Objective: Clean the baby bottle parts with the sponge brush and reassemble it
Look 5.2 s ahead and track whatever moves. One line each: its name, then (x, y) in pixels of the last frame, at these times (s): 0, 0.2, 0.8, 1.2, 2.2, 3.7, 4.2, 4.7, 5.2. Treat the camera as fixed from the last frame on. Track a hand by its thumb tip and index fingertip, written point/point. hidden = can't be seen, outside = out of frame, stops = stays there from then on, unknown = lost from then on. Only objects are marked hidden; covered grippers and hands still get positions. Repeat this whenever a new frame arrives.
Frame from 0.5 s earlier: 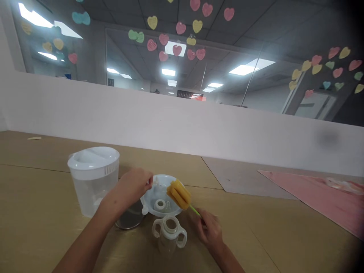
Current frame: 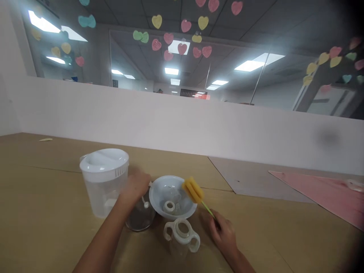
weighted straw with white disc: (144, 199) (142, 201) (137, 207) (137, 208) (134, 210) stops
clear bottle cap: (179, 206) (179, 206) (179, 206) (179, 206) (183, 180) (145, 187) (144, 190) (142, 194) (142, 194)
clear silicone nipple: (171, 195) (171, 195) (171, 195) hidden hidden hidden hidden hidden (178, 197)

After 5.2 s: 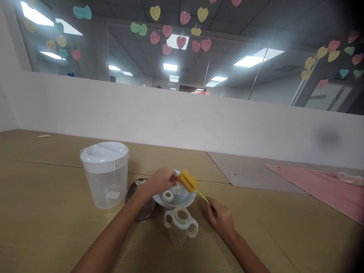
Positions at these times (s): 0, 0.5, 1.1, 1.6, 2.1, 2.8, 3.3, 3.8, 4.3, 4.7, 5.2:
yellow sponge brush with green handle: (194, 187) (193, 187) (192, 189) (191, 189) (191, 190) (194, 188) (194, 190) (192, 194) (192, 194) (190, 195) (189, 196)
clear silicone nipple: (177, 187) (185, 182) (144, 192) (144, 196) (145, 200) (145, 200) (145, 200) (145, 200) (145, 200) hidden hidden
white screw collar ring: (167, 196) (167, 196) (167, 196) (167, 196) (167, 196) (179, 189) (181, 173) (163, 180) (144, 187) (145, 199) (144, 200)
left hand: (176, 183)/(178, 184) (182, 175)/(185, 173) (140, 189)/(142, 185) (142, 193)/(144, 188) (157, 185)/(158, 183) (179, 189)/(177, 190) (182, 178)/(180, 178) unknown

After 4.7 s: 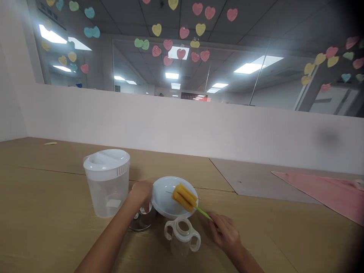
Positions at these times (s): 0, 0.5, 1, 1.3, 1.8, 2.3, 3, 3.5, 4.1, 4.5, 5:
yellow sponge brush with green handle: (192, 204) (191, 205) (190, 205) (191, 204) (192, 195) (187, 194) (189, 190) (191, 193) (185, 204) (181, 202) (179, 203)
clear baby bottle with white handles: (182, 237) (182, 237) (182, 237) (182, 237) (182, 237) (182, 237) (179, 230) (175, 233) (155, 203) (156, 191) (164, 194)
left hand: (146, 212)/(150, 199) (146, 208)/(148, 201) (144, 208)/(150, 196) (144, 201)/(150, 194) (196, 251)/(196, 223) (183, 246)/(183, 217) (181, 239)/(172, 206) (181, 246)/(176, 219) (164, 208)/(158, 192) (159, 195)/(161, 181) (165, 200)/(173, 192)
right hand: (211, 219)/(206, 213) (210, 219)/(204, 214) (209, 220)/(204, 214) (210, 220)/(204, 213) (208, 214)/(205, 209) (204, 213)/(201, 208) (205, 211)/(201, 206) (208, 213)/(204, 209) (207, 219)/(201, 212) (202, 217)/(199, 210) (198, 218)/(196, 212)

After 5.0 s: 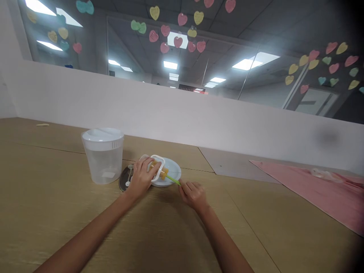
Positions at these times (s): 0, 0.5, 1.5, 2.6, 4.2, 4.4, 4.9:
yellow sponge brush with green handle: (166, 174) (176, 170) (180, 180) (181, 173) stops
clear baby bottle with white handles: (154, 168) (148, 153) (160, 198) stops
clear silicone nipple: hidden hidden hidden hidden (143, 163) (153, 166) (156, 176)
thin wire straw brush: (162, 168) (162, 168) (162, 168) (162, 168) (171, 172) (171, 174) (171, 176)
left hand: (154, 171)/(161, 165) (145, 156)/(156, 151) (170, 208)/(166, 189) (138, 172)/(136, 169) (134, 165)/(138, 160) (145, 162)/(150, 161) (155, 171)/(158, 173)
right hand: (180, 185)/(179, 181) (188, 181)/(187, 177) (185, 182)/(185, 184) (182, 175)/(180, 170) (182, 170)/(181, 171) (185, 169)/(182, 171) (186, 170)/(182, 171)

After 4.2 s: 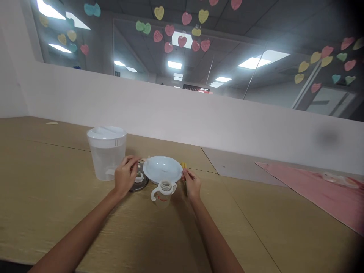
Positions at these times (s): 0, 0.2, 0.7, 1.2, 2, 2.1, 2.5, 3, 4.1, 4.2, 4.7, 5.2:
clear silicone nipple: (145, 161) (155, 164) (158, 174) (162, 176) (158, 173) (159, 174) (160, 178) stops
thin wire straw brush: (172, 171) (172, 173) (172, 174) (175, 173) (158, 186) (159, 186) (160, 186) (160, 184) (159, 182) stops
left hand: (136, 162)/(141, 158) (147, 160)/(152, 159) (157, 169)/(160, 171) (161, 177)/(162, 180) (158, 172)/(161, 173) (158, 172)/(162, 171) (158, 174)/(164, 172) (161, 175)/(165, 174) (159, 173)/(164, 172) (159, 173)/(165, 171) (160, 172)/(165, 171) (161, 175)/(166, 172)
right hand: (184, 169)/(182, 170) (187, 168)/(184, 170) (188, 169)/(184, 170) (189, 171)/(185, 170) (153, 205)/(152, 212) (153, 205)/(152, 210) (157, 200)/(155, 205) (158, 195)/(155, 199) (159, 192)/(155, 189) (158, 192)/(154, 189) (161, 189)/(157, 186) (162, 187)/(158, 184)

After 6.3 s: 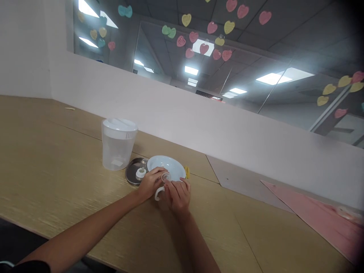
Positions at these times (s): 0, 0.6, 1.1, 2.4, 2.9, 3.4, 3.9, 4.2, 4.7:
weighted straw with white disc: hidden hidden hidden hidden hidden hidden (159, 173) (167, 162) (170, 180)
clear silicone nipple: (166, 177) (166, 178) (167, 179) (164, 174) (163, 173) (161, 172) hidden hidden hidden
thin wire straw brush: (166, 180) hidden hidden (174, 182) (174, 181) (192, 175) (179, 176) (178, 174) (181, 176)
left hand: (165, 176)/(169, 173) (164, 177)/(168, 175) (165, 179)/(170, 176) (164, 172)/(168, 172) (163, 172)/(167, 172) (161, 170)/(163, 170) (160, 173)/(162, 175) (167, 160)/(169, 163) (176, 173)/(177, 177)
right hand: (167, 185)/(165, 180) (169, 184)/(169, 185) (169, 181)/(168, 181) (183, 190)/(179, 194) (187, 190)/(183, 195) (207, 188)/(205, 188) (187, 178)/(186, 178) stops

